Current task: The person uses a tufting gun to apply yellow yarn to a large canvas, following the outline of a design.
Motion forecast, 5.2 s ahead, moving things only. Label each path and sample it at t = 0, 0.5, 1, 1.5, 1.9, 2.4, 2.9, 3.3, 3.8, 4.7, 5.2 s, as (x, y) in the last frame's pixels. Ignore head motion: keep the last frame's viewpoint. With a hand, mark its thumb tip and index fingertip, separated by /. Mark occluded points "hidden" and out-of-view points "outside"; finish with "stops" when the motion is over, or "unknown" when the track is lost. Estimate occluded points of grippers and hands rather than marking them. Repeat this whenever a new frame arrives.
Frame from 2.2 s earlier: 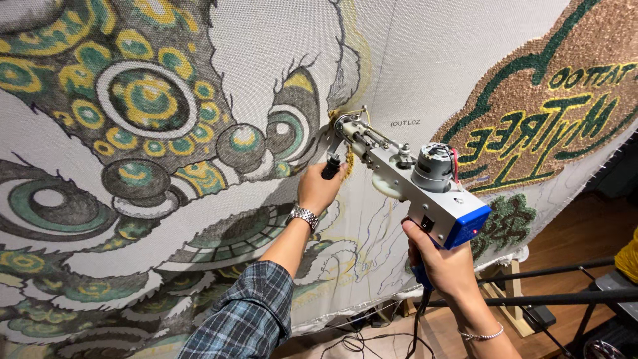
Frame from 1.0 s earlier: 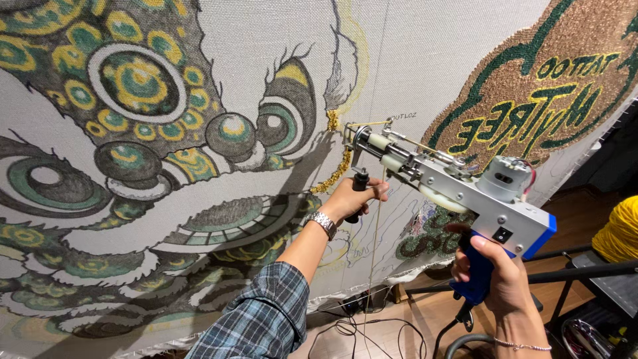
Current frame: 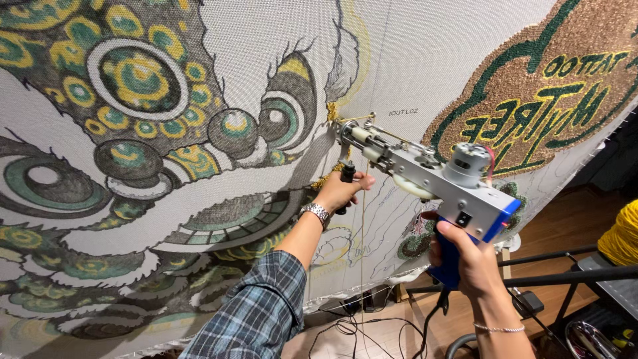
silver and blue tufting gun: (439, 183) (416, 175) (420, 168) (443, 178) (483, 194) (456, 189) (457, 188) (445, 182) (418, 174) (462, 183) (474, 191)
strand of yellow yarn: (363, 239) (351, 226) (365, 226) (380, 226) (383, 243) (375, 244) (376, 243) (372, 235) (367, 225) (369, 235) (373, 244)
left hand: (372, 181)/(366, 183) (355, 159)/(354, 171) (354, 150)/(352, 163) (372, 164)/(366, 156) (393, 180)/(398, 182) (379, 185)/(383, 187) (385, 187)/(383, 188) (378, 175)/(374, 178) (355, 157)/(357, 158) (385, 169)/(389, 172) (391, 179)/(392, 181)
right hand: (443, 226)/(430, 219) (411, 211)/(416, 219) (415, 202)/(415, 210) (444, 218)/(437, 218) (491, 240)/(465, 222) (468, 233)/(443, 222) (472, 232)/(445, 221) (455, 223)/(435, 216) (413, 212)/(417, 217) (474, 228)/(452, 218) (490, 237)/(457, 226)

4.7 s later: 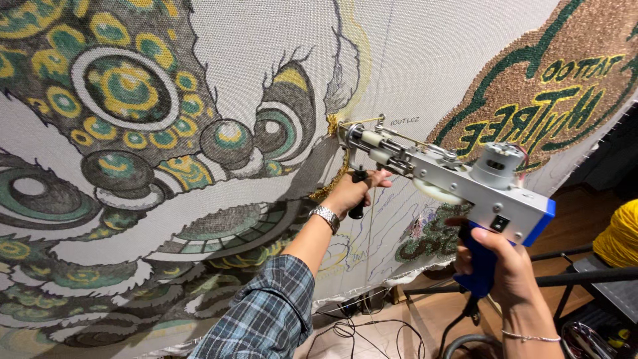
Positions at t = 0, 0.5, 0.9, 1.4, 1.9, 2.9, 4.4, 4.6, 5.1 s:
silver and blue tufting gun: (463, 187) (475, 195) (469, 192) (448, 180) (421, 174) (481, 193) (427, 175) (421, 170) (430, 171)
strand of yellow yarn: (369, 239) (373, 248) (363, 248) (365, 240) (352, 226) (377, 245) (368, 234) stops
left hand: (384, 173)/(389, 176) (391, 183)/(392, 185) (381, 189)/(387, 190) (378, 174)/(374, 176) (358, 159)/(359, 161) (393, 180)/(395, 179) (366, 163)/(364, 167) (357, 156)/(358, 159) (362, 154)/(362, 157)
right hand: (476, 233)/(453, 223) (492, 242)/(458, 230) (482, 237)/(451, 229) (455, 220)/(438, 217) (416, 209)/(413, 214) (497, 238)/(462, 227) (428, 211)/(426, 216) (417, 206)/(411, 210) (426, 208)/(422, 214)

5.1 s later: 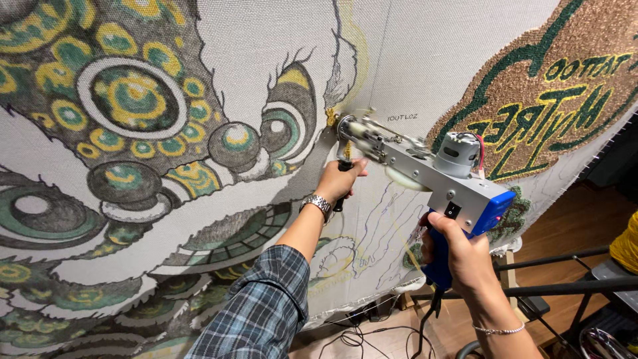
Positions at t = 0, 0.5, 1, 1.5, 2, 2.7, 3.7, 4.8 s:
silver and blue tufting gun: (435, 179) (464, 186) (495, 204) (503, 204) (506, 214) (472, 204) (424, 183) (448, 182)
strand of yellow yarn: (370, 241) (369, 244) (391, 255) (392, 253) (389, 259) (369, 267) (356, 239) (383, 236)
left hand: (365, 163)/(364, 166) (384, 178)/(380, 174) (401, 188)/(399, 186) (405, 186)/(393, 179) (405, 201)/(410, 200) (390, 204)/(389, 208) (362, 171)/(359, 178) (378, 174)/(373, 165)
right hand: (434, 218)/(429, 224) (474, 231)/(461, 232) (521, 252)/(476, 243) (533, 254)/(489, 244) (538, 267)/(485, 251) (502, 252)/(463, 244) (430, 221)/(430, 224) (463, 225)/(453, 223)

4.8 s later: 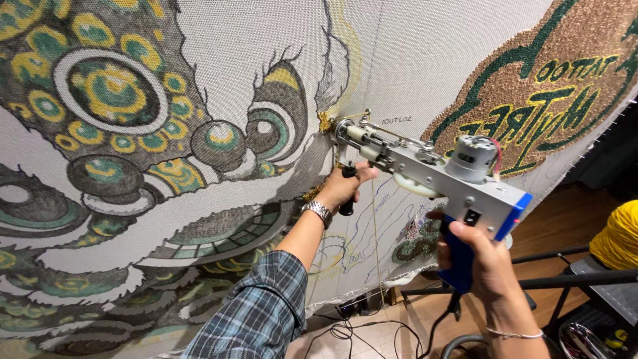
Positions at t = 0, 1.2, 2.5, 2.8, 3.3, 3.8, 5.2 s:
silver and blue tufting gun: (443, 182) (460, 203) (425, 179) (443, 189) (475, 206) (463, 203) (423, 178)
strand of yellow yarn: (377, 234) (373, 259) (348, 230) (356, 240) (371, 256) (363, 257) (345, 230)
left hand: (373, 172)/(368, 163) (382, 194)/(379, 199) (359, 161)/(358, 162) (373, 179)/(369, 172) (382, 194)/(386, 197) (383, 197)/(382, 202) (356, 160)/(352, 167)
right hand: (456, 226)/(446, 223) (480, 248)/(447, 237) (428, 216)/(418, 217) (457, 231)/(442, 227) (500, 255)/(456, 239) (487, 247)/(451, 237) (424, 215)/(415, 221)

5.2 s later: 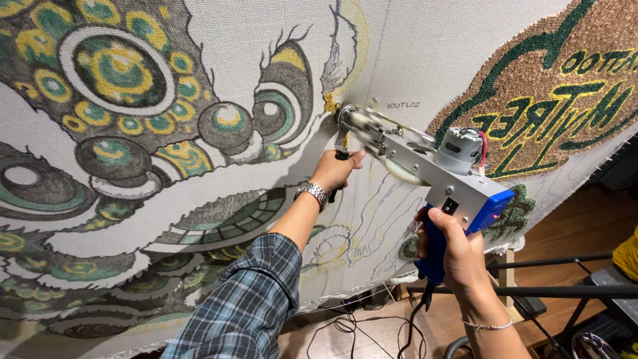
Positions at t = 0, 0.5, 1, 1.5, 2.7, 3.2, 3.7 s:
silver and blue tufting gun: (435, 174) (462, 185) (501, 196) (482, 198) (435, 180) (442, 175) (521, 198)
strand of yellow yarn: (351, 224) (386, 233) (397, 245) (386, 250) (353, 226) (379, 222) (390, 252)
left hand: (364, 152)/(361, 160) (382, 169)/(377, 160) (405, 184)/(404, 187) (395, 187)/(395, 193) (371, 160)/(370, 162) (373, 155)/(372, 155) (415, 183)/(415, 190)
right hand: (435, 212)/(425, 218) (475, 230)/(444, 223) (524, 249)/(478, 234) (504, 247)/(461, 235) (436, 220)/(431, 225) (446, 217)/(437, 216) (561, 251)/(506, 230)

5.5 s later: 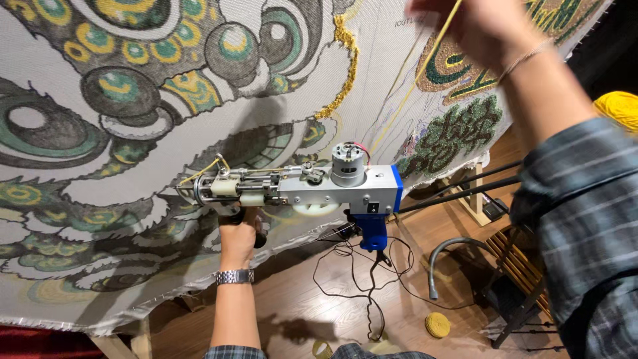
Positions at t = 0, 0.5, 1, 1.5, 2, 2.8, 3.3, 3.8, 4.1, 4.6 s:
silver and blue tufting gun: (317, 189) (342, 183) (449, 176) (494, 170) (496, 136) (493, 116) (482, 110) (442, 105) (439, 101) (448, 96)
strand of yellow yarn: (431, 55) hidden hidden hidden (395, 199) (384, 175) (379, 171) (364, 157) (362, 152) (368, 147)
left hand: (256, 201)/(254, 203) (274, 203)/(275, 205) (373, 192)/(375, 195) (410, 184)/(409, 191) (415, 134)/(407, 146) (397, 118)/(401, 124) (393, 108)/(396, 115) (378, 94)/(375, 97) (377, 90)/(375, 93) (380, 84)/(377, 86)
right hand: outside/(420, 10) (424, 208)/(397, 188) (481, 207)/(461, 213) (522, 200)/(510, 205) (510, 169)/(506, 172) (498, 145)/(493, 152) (489, 134)/(490, 138) (442, 129)/(441, 136) (436, 128)/(439, 136) (443, 121)/(438, 132)

